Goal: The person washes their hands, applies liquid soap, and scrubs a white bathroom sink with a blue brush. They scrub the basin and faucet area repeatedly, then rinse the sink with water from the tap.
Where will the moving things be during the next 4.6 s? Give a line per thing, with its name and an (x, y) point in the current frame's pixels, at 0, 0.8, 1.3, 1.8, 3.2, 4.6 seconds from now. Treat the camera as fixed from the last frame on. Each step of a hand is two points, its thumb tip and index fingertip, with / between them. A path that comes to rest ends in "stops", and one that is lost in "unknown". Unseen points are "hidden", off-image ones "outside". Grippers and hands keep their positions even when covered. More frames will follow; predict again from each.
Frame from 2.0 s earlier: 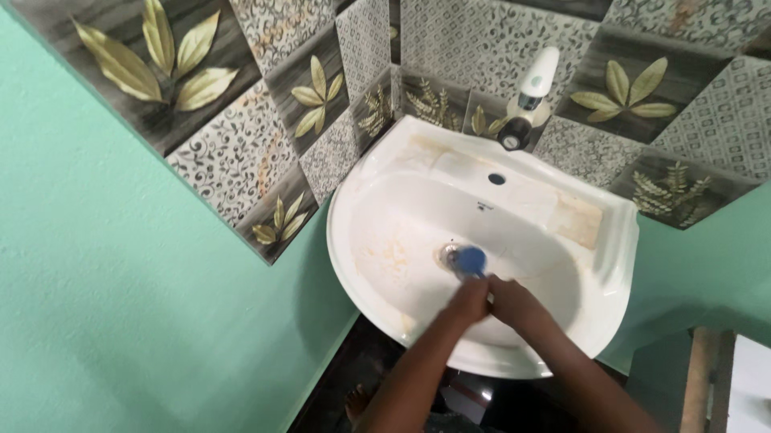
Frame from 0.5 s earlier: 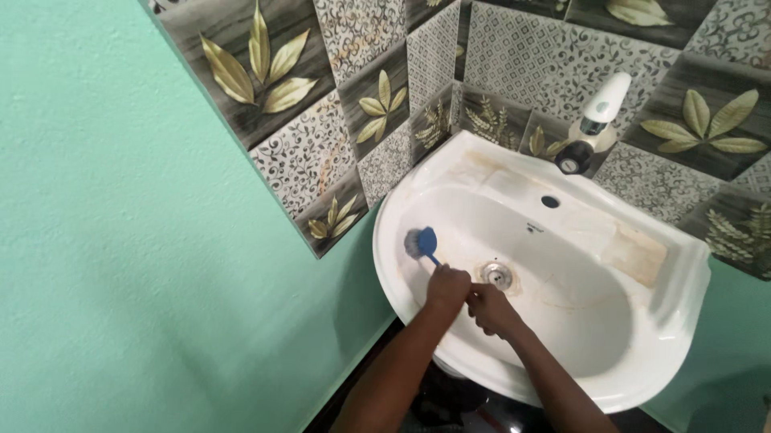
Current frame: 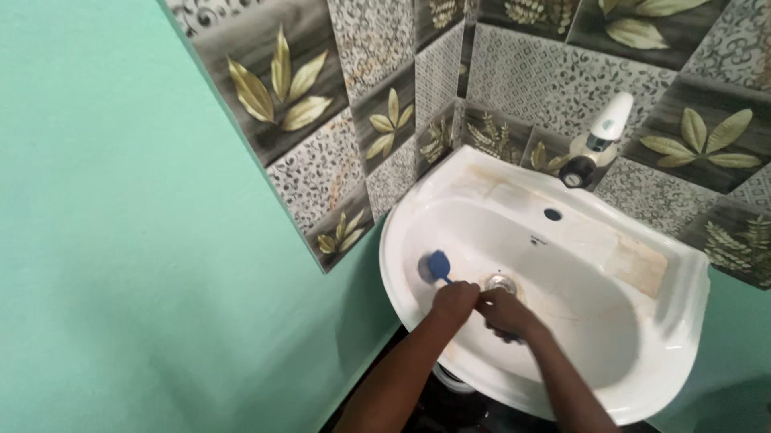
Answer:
blue scrub brush: (438, 266) (416, 219) (392, 250) (394, 206) (510, 395) (545, 398)
left hand: (469, 298)/(469, 299) (433, 259)/(436, 262) (426, 289)/(427, 288) (418, 246)/(420, 247) outside outside
right hand: (474, 302)/(475, 310) (435, 272)/(437, 272) (430, 299)/(429, 295) (421, 258)/(422, 258) outside outside

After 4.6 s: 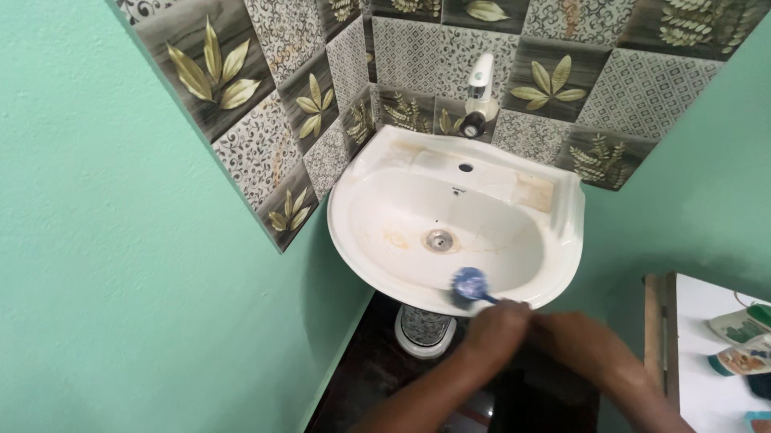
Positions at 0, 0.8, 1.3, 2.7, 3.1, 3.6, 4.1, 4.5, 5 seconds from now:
blue scrub brush: (471, 285) (555, 276) (566, 266) (571, 208) (581, 201) (571, 203) (588, 203) (576, 226) (527, 173)
left hand: (519, 318)/(522, 317) (571, 326)/(574, 318) (579, 312)/(582, 310) (569, 246)/(572, 235) (582, 232)/(581, 226) (579, 243)/(578, 234) (596, 237)/(592, 234) (593, 265)/(588, 260) (531, 212)/(533, 204)
right hand: (533, 331)/(533, 332) (582, 332)/(580, 336) (582, 327)/(586, 329) (597, 265)/(593, 245) (608, 251)/(603, 240) (607, 268)/(602, 254) (623, 258)/(617, 253) (623, 284)/(620, 272) (541, 223)/(541, 208)

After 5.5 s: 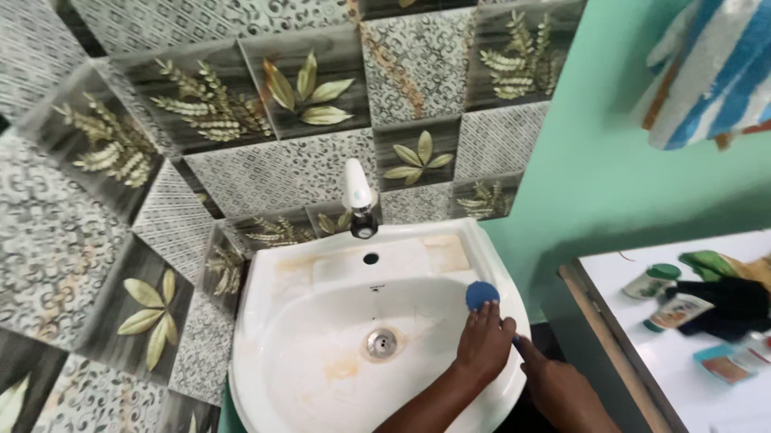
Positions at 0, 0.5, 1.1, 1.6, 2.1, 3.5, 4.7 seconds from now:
blue scrub brush: (482, 296) (497, 320) (421, 371) (415, 322) (437, 316) (414, 328) (441, 358)
left hand: (507, 333)/(502, 324) (521, 354)/(517, 338) (456, 405)/(445, 401) (447, 329)/(449, 333) (462, 329)/(464, 331) (449, 350)/(449, 350) (475, 370)/(475, 370)
right hand: (529, 371)/(519, 339) (538, 400)/(526, 364) (475, 415)/(473, 404) (462, 336)/(464, 339) (480, 339)/(479, 339) (472, 356)/(465, 358) (480, 381)/(482, 385)

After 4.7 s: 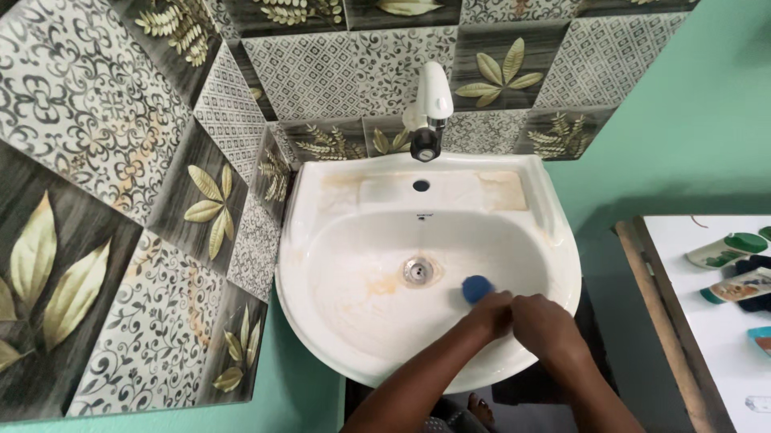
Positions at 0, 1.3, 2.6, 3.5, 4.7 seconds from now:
blue scrub brush: (477, 290) (402, 284) (352, 271) (414, 299) (368, 277)
left hand: (506, 306)/(506, 306) (435, 302)/(437, 298) (384, 302)/(385, 300) (433, 322)/(435, 321) (401, 294)/(400, 297)
right hand: (522, 314)/(521, 319) (456, 310)/(458, 316) (405, 330)/(398, 320) (451, 319)/(459, 321) (418, 310)/(411, 302)

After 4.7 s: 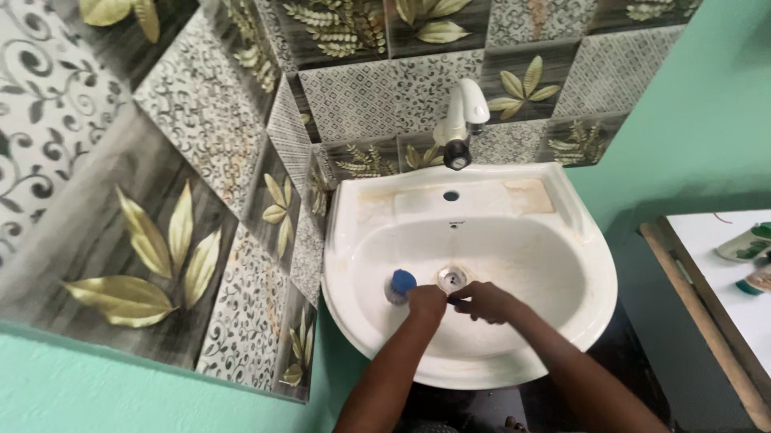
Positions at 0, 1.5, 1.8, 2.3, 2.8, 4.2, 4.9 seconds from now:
blue scrub brush: (404, 283) (525, 245) (507, 250) (507, 239) (520, 213) (369, 182) (359, 182)
left hand: (434, 300)/(434, 303) (557, 256)/(552, 259) (535, 263)/(532, 265) (536, 255)/(531, 257) (544, 243)/(544, 239) (397, 221)/(393, 214) (387, 223)/(383, 215)
right hand: (458, 308)/(449, 302) (593, 259)/(581, 257) (576, 271)/(559, 268) (577, 267)/(565, 263) (587, 265)/(576, 252) (411, 235)/(401, 221) (395, 235)/(388, 220)

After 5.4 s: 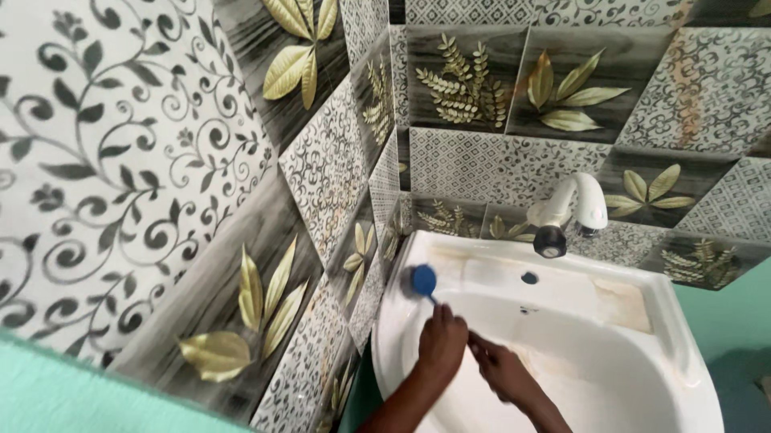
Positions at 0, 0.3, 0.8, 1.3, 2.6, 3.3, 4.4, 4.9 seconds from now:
blue scrub brush: (424, 281) (428, 266) (392, 311) (423, 325) (518, 310) (534, 310) (600, 288) (643, 320)
left hand: (454, 326)/(452, 324) (452, 318)/(449, 304) (433, 355)/(429, 350) (468, 375)/(465, 365) (534, 365)/(540, 340) (556, 362)/(554, 354) (606, 332)/(605, 312) (651, 372)/(649, 351)
right hand: (476, 348)/(468, 337) (461, 336)/(457, 315) (451, 383)/(443, 358) (496, 396)/(487, 375) (556, 399)/(547, 369) (571, 391)/(560, 371) (642, 362)/(633, 349) (675, 400)/(668, 392)

